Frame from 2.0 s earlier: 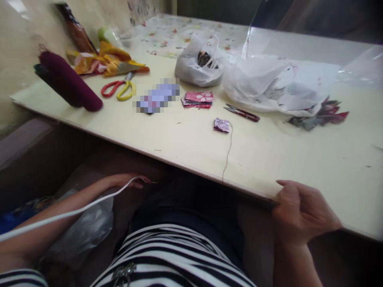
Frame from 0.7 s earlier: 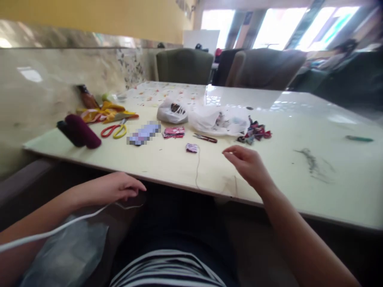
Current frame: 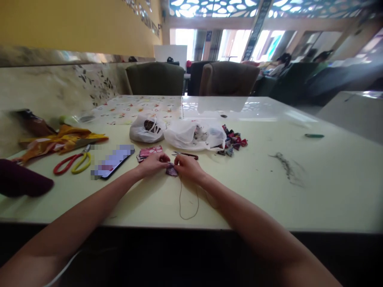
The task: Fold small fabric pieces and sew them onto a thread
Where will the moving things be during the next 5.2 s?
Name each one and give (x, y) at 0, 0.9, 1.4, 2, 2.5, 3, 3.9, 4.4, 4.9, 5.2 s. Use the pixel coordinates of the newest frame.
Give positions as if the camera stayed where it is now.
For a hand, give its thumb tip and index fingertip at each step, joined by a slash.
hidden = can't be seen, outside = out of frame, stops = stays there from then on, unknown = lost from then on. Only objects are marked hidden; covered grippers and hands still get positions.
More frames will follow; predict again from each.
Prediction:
small purple patterned fabric piece: (172, 170) (167, 157) (165, 154) (172, 161) (172, 164) stops
needle with thread: (187, 209) (196, 182) (200, 175) (197, 183) hidden hidden hidden hidden hidden (191, 177)
left hand: (172, 166)/(170, 164) (166, 156)/(159, 156) (163, 152)/(157, 154) (172, 157)/(169, 158) stops
right hand: (176, 167)/(175, 167) (187, 145)/(192, 150) (188, 144)/(190, 145) (178, 153)/(178, 157) (176, 160)/(175, 163) (175, 161)/(174, 164) (175, 161)/(173, 164) (176, 161)/(175, 164) (174, 160)/(173, 162) (174, 159)/(173, 161)

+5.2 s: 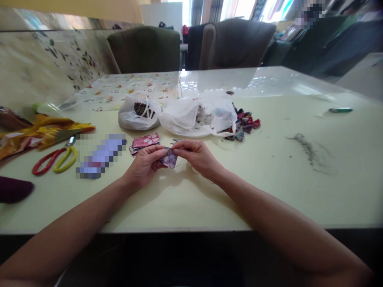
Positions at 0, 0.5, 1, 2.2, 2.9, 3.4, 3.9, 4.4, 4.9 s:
small purple patterned fabric piece: (169, 159) (171, 160) (171, 162) (154, 142) (155, 141) (140, 132) (154, 138) (154, 139) (168, 146)
needle with thread: (194, 171) hidden hidden (210, 129) (178, 151) (196, 150) (172, 151) (166, 155) (167, 161)
dark red thread snips: (176, 141) (176, 141) (176, 141) (176, 141) (186, 145) (202, 137) (202, 140) (203, 145) (203, 145)
left hand: (170, 150)/(169, 150) (171, 151)/(170, 153) (176, 156)/(172, 158) (154, 138)/(151, 140) (152, 137)/(150, 137) (136, 129)/(133, 130) (149, 135)/(146, 135) (151, 136)/(149, 137) (165, 146)/(165, 146)
right hand: (172, 151)/(171, 153) (171, 151)/(173, 156) (172, 154)/(170, 153) (282, 94)/(278, 96) (194, 147)/(194, 144) (208, 140)/(207, 139) (179, 145)/(179, 147) (167, 151)/(169, 154) (163, 155)/(166, 159)

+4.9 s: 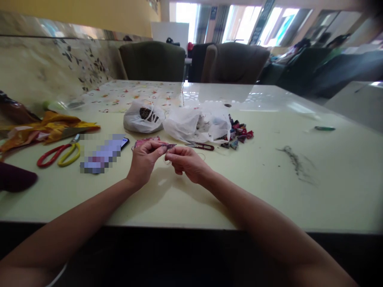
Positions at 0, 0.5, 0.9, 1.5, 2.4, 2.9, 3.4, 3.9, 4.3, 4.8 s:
small purple patterned fabric piece: (169, 147) (157, 143) (154, 142) (160, 145) (166, 154) (169, 156) stops
needle with thread: (168, 161) (197, 154) (204, 140) (196, 157) (222, 157) stops
left hand: (167, 147)/(167, 147) (155, 139)/(152, 140) (150, 138)/(148, 140) (158, 141)/(156, 141) (168, 149)/(163, 150) (169, 149)/(165, 150) stops
right hand: (165, 155)/(167, 159) (228, 115)/(234, 123) (275, 105)/(279, 112) (193, 133)/(195, 136) (168, 156)/(174, 160) (171, 151)/(176, 156) (175, 151)/(175, 155) stops

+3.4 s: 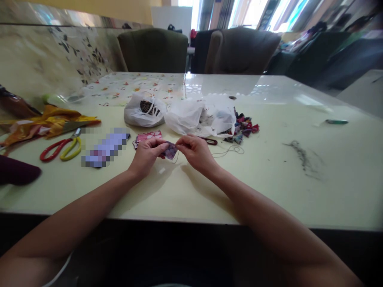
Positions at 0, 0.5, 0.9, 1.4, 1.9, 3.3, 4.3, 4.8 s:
small purple patterned fabric piece: (170, 151) (170, 151) (171, 151) (171, 152) (171, 152) (172, 151) (172, 158) (167, 148)
needle with thread: (225, 151) (225, 152) (225, 152) (225, 152) (225, 152) (225, 151) (224, 152) (186, 156)
left hand: (171, 144)/(169, 145) (172, 144)/(169, 146) (172, 144)/(169, 146) (172, 145)/(169, 146) (173, 146)/(170, 147) (172, 144)/(171, 146) (180, 154)/(174, 156) (168, 143)/(165, 145)
right hand: (177, 146)/(177, 150) (177, 146)/(176, 150) (179, 146)/(177, 149) (178, 146)/(177, 151) (175, 149)/(172, 150) (176, 148)/(173, 147) (176, 149)/(176, 153) (231, 104)/(234, 106)

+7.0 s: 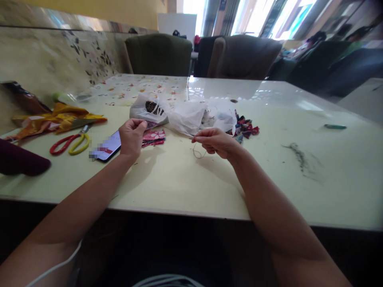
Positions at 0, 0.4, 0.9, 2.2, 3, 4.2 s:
small purple patterned fabric piece: (150, 125) (148, 123) (150, 119) (167, 144) (175, 160) (177, 172)
needle with thread: (195, 150) (189, 152) (169, 148) (201, 131) (186, 157) (196, 145)
left hand: (147, 122)/(144, 123) (145, 119)/(142, 122) (146, 114)/(142, 119) (170, 139)/(166, 140) (181, 155)/(176, 155) (182, 168)/(179, 168)
right hand: (193, 140)/(194, 143) (193, 140)/(193, 139) (176, 153)/(174, 149) (240, 105)/(237, 112) (180, 150)/(181, 151) (205, 122)/(211, 127)

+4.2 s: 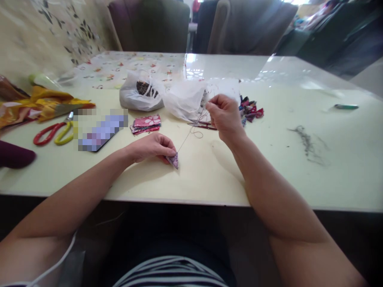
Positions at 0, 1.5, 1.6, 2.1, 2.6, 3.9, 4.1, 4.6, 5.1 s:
small purple patterned fabric piece: (174, 160) (172, 134) (172, 135) (172, 130) (170, 133) stops
needle with thread: (194, 131) (186, 144) (186, 144) (185, 143) (183, 145) (182, 140) stops
left hand: (179, 156)/(176, 156) (173, 132)/(172, 124) (173, 133)/(171, 124) (171, 129)/(168, 124) (175, 132)/(170, 128) (169, 128)/(168, 129) stops
right hand: (204, 103)/(211, 108) (176, 129)/(180, 133) (175, 129)/(179, 132) (175, 129)/(177, 132) (172, 128)/(175, 133) (179, 129)/(179, 134) (179, 130)/(175, 132) stops

